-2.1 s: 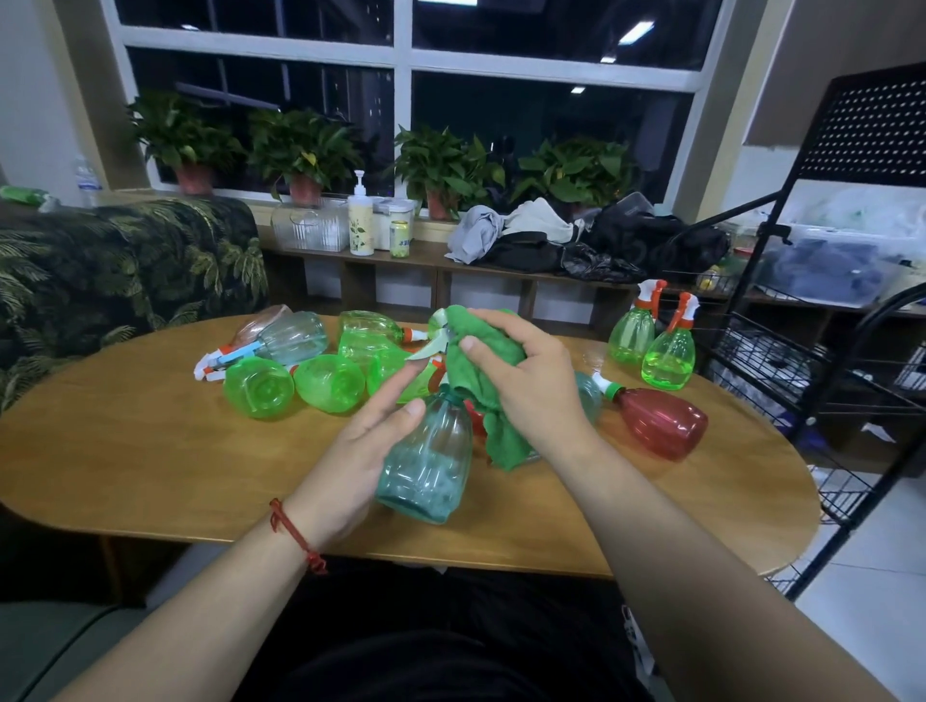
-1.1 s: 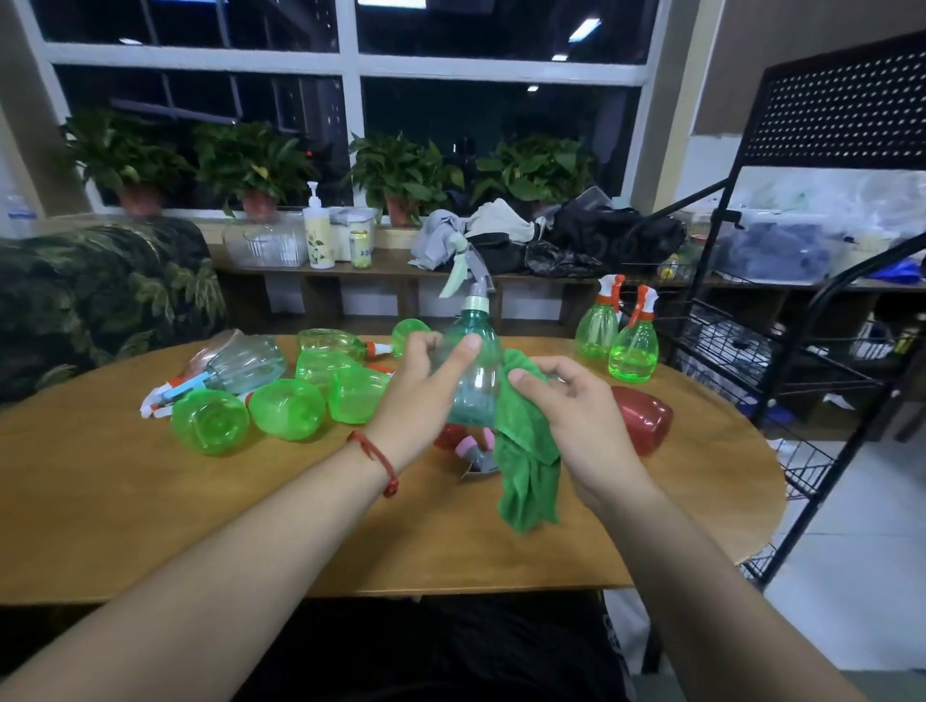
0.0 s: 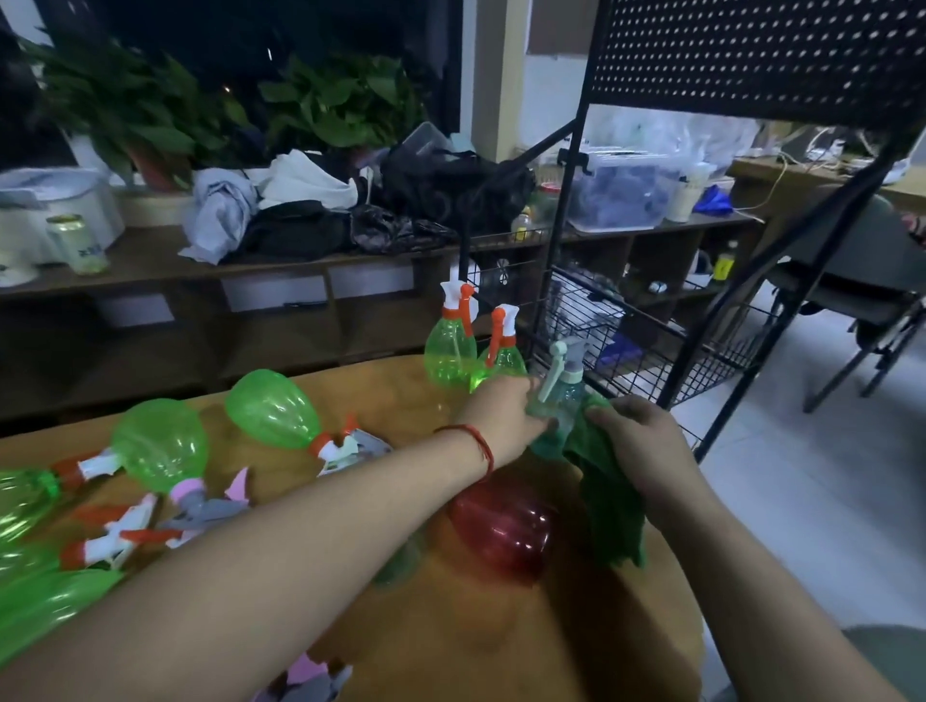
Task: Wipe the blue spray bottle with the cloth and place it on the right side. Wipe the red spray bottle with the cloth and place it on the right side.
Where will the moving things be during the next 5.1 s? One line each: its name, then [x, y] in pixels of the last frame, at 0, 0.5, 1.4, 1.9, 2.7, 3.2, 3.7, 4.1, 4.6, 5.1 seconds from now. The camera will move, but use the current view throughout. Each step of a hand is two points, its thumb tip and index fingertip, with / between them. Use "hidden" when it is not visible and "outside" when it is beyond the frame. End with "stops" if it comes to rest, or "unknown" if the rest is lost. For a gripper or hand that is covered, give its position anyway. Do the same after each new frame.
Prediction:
green cloth: [608, 485] [597, 518] outside outside outside outside outside outside outside outside
red spray bottle with white and green nozzle: [502, 524] [502, 524] [266, 681] outside outside outside outside outside outside outside
left hand: [549, 419]/[544, 405] [507, 420]/[493, 395] outside/[261, 584] outside outside outside outside outside outside outside
right hand: [584, 405]/[587, 409] [571, 434]/[573, 439] [391, 658]/[375, 633] outside outside outside outside outside outside outside

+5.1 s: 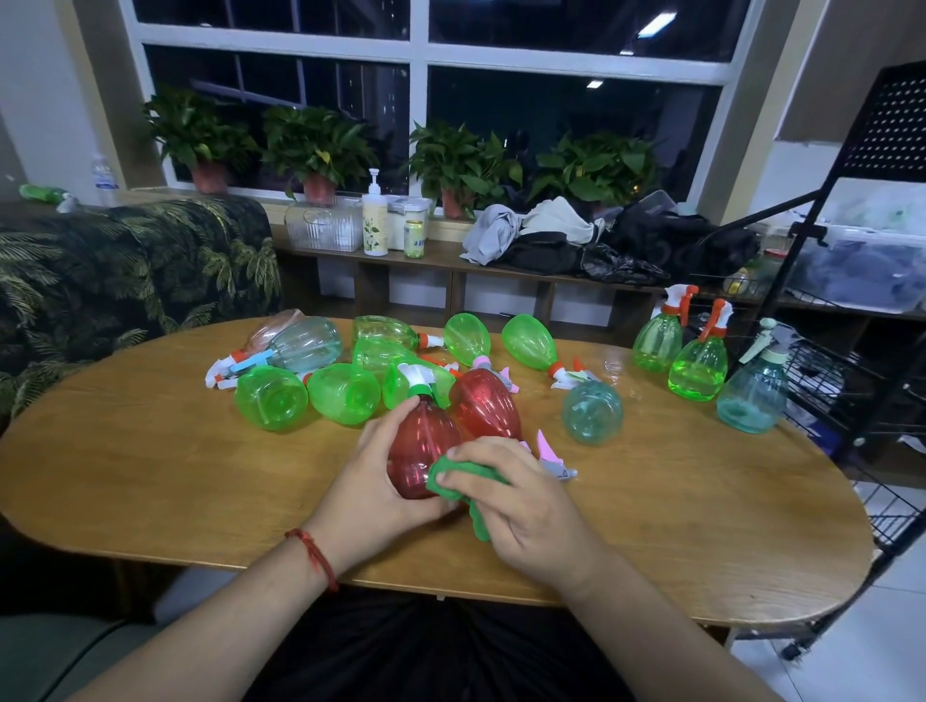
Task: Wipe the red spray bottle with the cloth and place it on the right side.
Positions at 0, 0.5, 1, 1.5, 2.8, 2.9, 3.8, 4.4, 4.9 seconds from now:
green cloth: [466, 489] [487, 454] [465, 454] [470, 455] [482, 472] [481, 474] [470, 484] [486, 466] [458, 492]
red spray bottle with white and green nozzle: [422, 446] [440, 461] [416, 445] [431, 462] [431, 464] [432, 464] [415, 454] [441, 463] [398, 443]
left hand: [457, 509]/[424, 399] [466, 526]/[440, 407] [467, 500]/[415, 399] [465, 530]/[426, 416] [467, 529]/[422, 415] [463, 528]/[423, 418] [455, 506]/[406, 409] [471, 537]/[433, 415] [452, 486]/[387, 409]
right hand: [481, 476]/[447, 463] [488, 412]/[458, 395] [482, 448]/[445, 434] [477, 422]/[445, 407] [475, 416]/[441, 399] [477, 411]/[445, 392] [482, 439]/[446, 416] [485, 424]/[461, 394] [480, 471]/[449, 440]

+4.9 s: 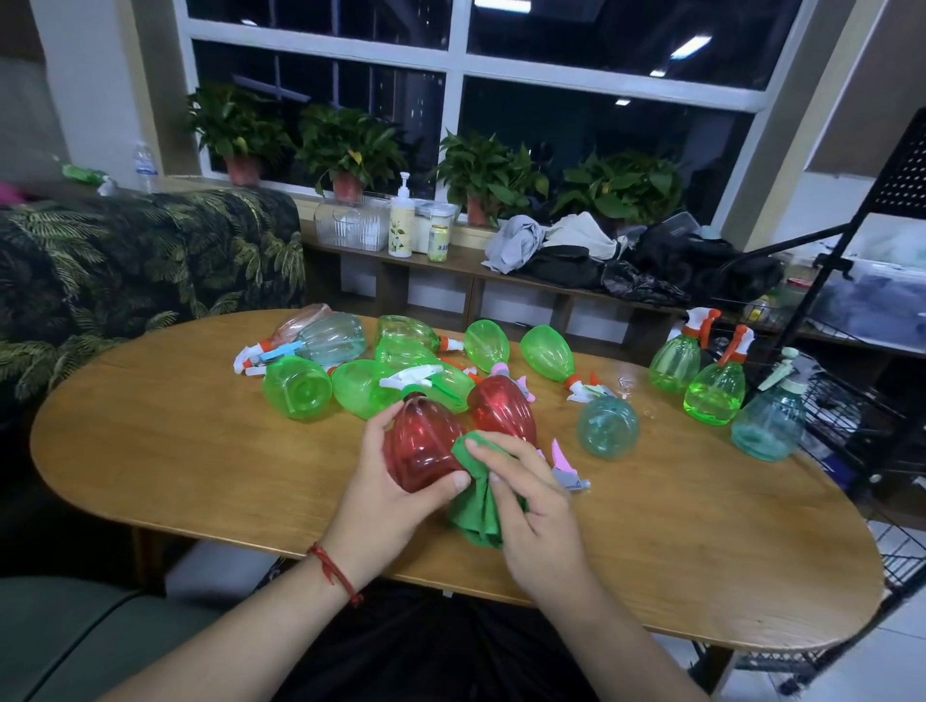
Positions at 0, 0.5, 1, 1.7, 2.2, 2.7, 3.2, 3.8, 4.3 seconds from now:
green cloth: [477, 492] [504, 477] [502, 457] [495, 475] [509, 467] [481, 482] [504, 478] [493, 482] [496, 486]
red spray bottle with white and green nozzle: [422, 440] [452, 455] [455, 460] [440, 450] [462, 462] [429, 444] [458, 464] [439, 453] [444, 460]
left hand: [472, 485]/[413, 406] [483, 512]/[443, 415] [489, 526]/[447, 408] [484, 506]/[434, 401] [494, 534]/[454, 411] [476, 493]/[424, 407] [493, 532]/[453, 410] [486, 509]/[432, 403] [489, 520]/[437, 408]
right hand: [500, 473]/[473, 441] [502, 436]/[484, 413] [502, 428]/[487, 403] [490, 429]/[472, 407] [502, 425]/[481, 405] [483, 466]/[466, 440] [494, 423]/[473, 406] [489, 449]/[475, 421] [481, 421]/[465, 402]

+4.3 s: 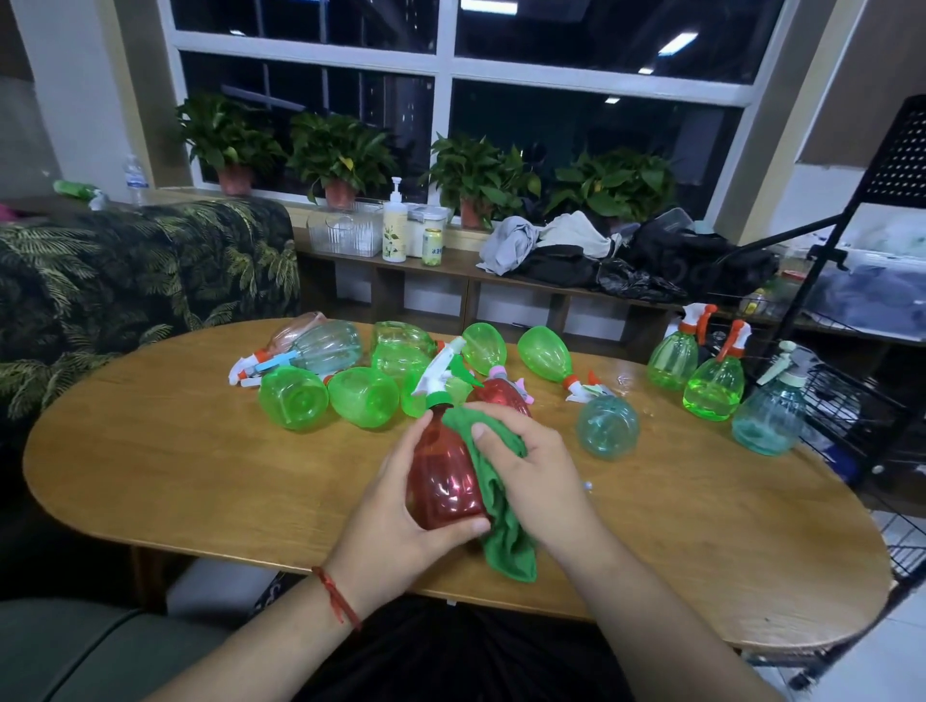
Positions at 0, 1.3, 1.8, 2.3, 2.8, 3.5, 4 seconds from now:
green cloth: [496, 492] [515, 498] [511, 507] [501, 504] [523, 504] [500, 507] [523, 507]
red spray bottle with white and green nozzle: [443, 468] [470, 483] [464, 476] [452, 474] [476, 485] [451, 468] [476, 486]
left hand: [490, 527]/[434, 414] [497, 548]/[468, 428] [501, 543]/[460, 423] [493, 536]/[453, 420] [512, 560]/[472, 425] [493, 533]/[449, 417] [510, 557]/[472, 427]
right hand: [479, 427]/[462, 407] [503, 437]/[486, 420] [503, 447]/[488, 427] [495, 451]/[479, 427] [515, 440]/[498, 419] [493, 452]/[477, 429] [513, 444]/[496, 425]

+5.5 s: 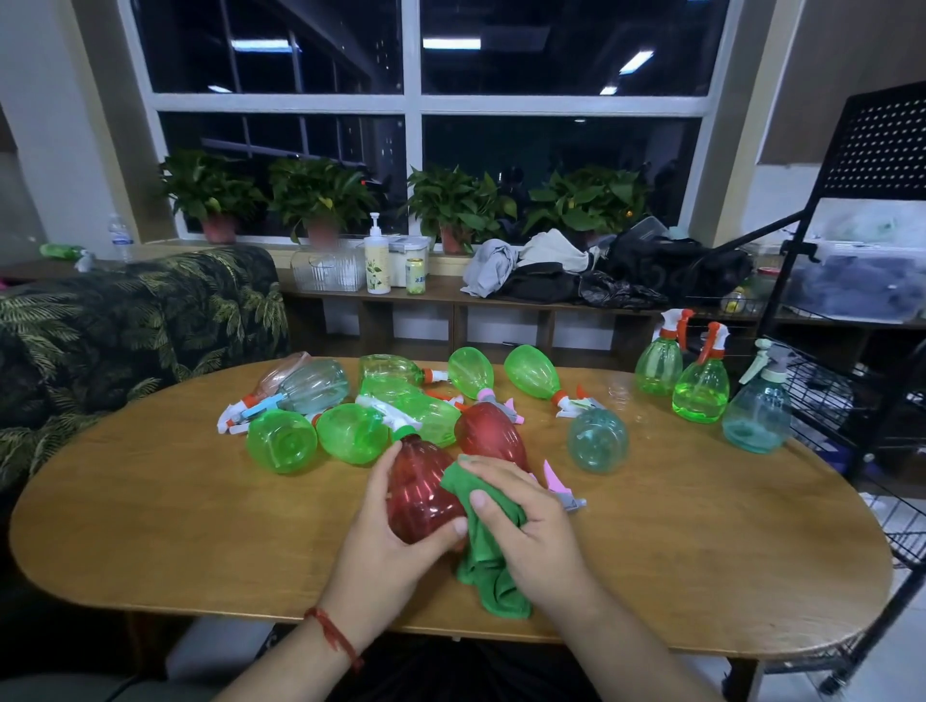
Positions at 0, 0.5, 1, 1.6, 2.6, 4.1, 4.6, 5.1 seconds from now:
green cloth: [488, 538] [519, 532] [496, 541] [515, 538] [497, 539] [519, 539] [493, 545] [504, 532]
red spray bottle with white and green nozzle: [422, 488] [468, 512] [435, 498] [462, 523] [442, 506] [470, 524] [426, 475] [442, 461]
left hand: [472, 533]/[413, 443] [502, 585]/[459, 456] [483, 551]/[424, 443] [499, 590]/[461, 464] [492, 567]/[434, 448] [506, 591]/[463, 461] [478, 512]/[417, 431] [464, 456]/[434, 412]
right hand: [475, 493]/[463, 461] [506, 464]/[483, 450] [485, 480]/[470, 457] [495, 465]/[473, 450] [486, 476]/[468, 454] [503, 470]/[484, 455] [486, 484]/[474, 459] [508, 466]/[496, 440]

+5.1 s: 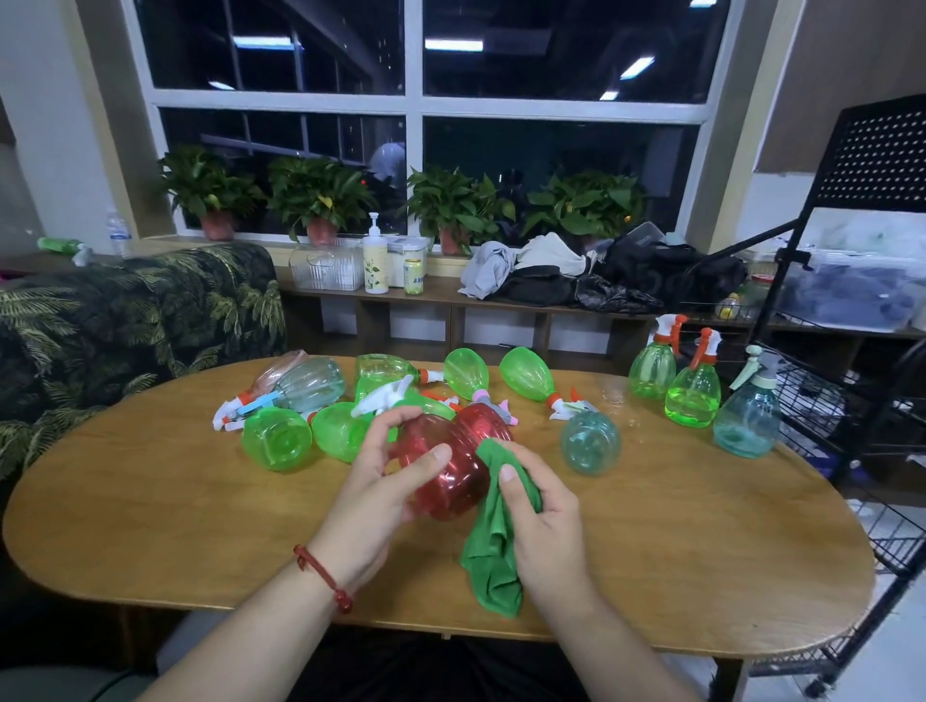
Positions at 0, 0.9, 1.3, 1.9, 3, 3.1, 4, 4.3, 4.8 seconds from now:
green cloth: [495, 531] [488, 482] [493, 476] [481, 517] [460, 443] [458, 430] [498, 462] [496, 462] [502, 486]
red spray bottle with white and green nozzle: [435, 460] [438, 414] [428, 406] [423, 439] [408, 470] [408, 470] [411, 478] [413, 473] [461, 450]
left hand: [456, 456]/[428, 412] [471, 447]/[411, 388] [454, 425]/[408, 369] [454, 451]/[386, 388] [440, 498]/[378, 409] [439, 501]/[383, 411] [432, 491]/[398, 426] [432, 493]/[406, 440] [445, 443]/[449, 421]
right hand: [500, 467]/[489, 441] [484, 420]/[465, 398] [507, 423]/[502, 390] [474, 464]/[479, 441] [450, 389]/[447, 369] [444, 389]/[440, 367] [477, 394]/[477, 381] [503, 394]/[507, 384] [508, 436]/[511, 414]

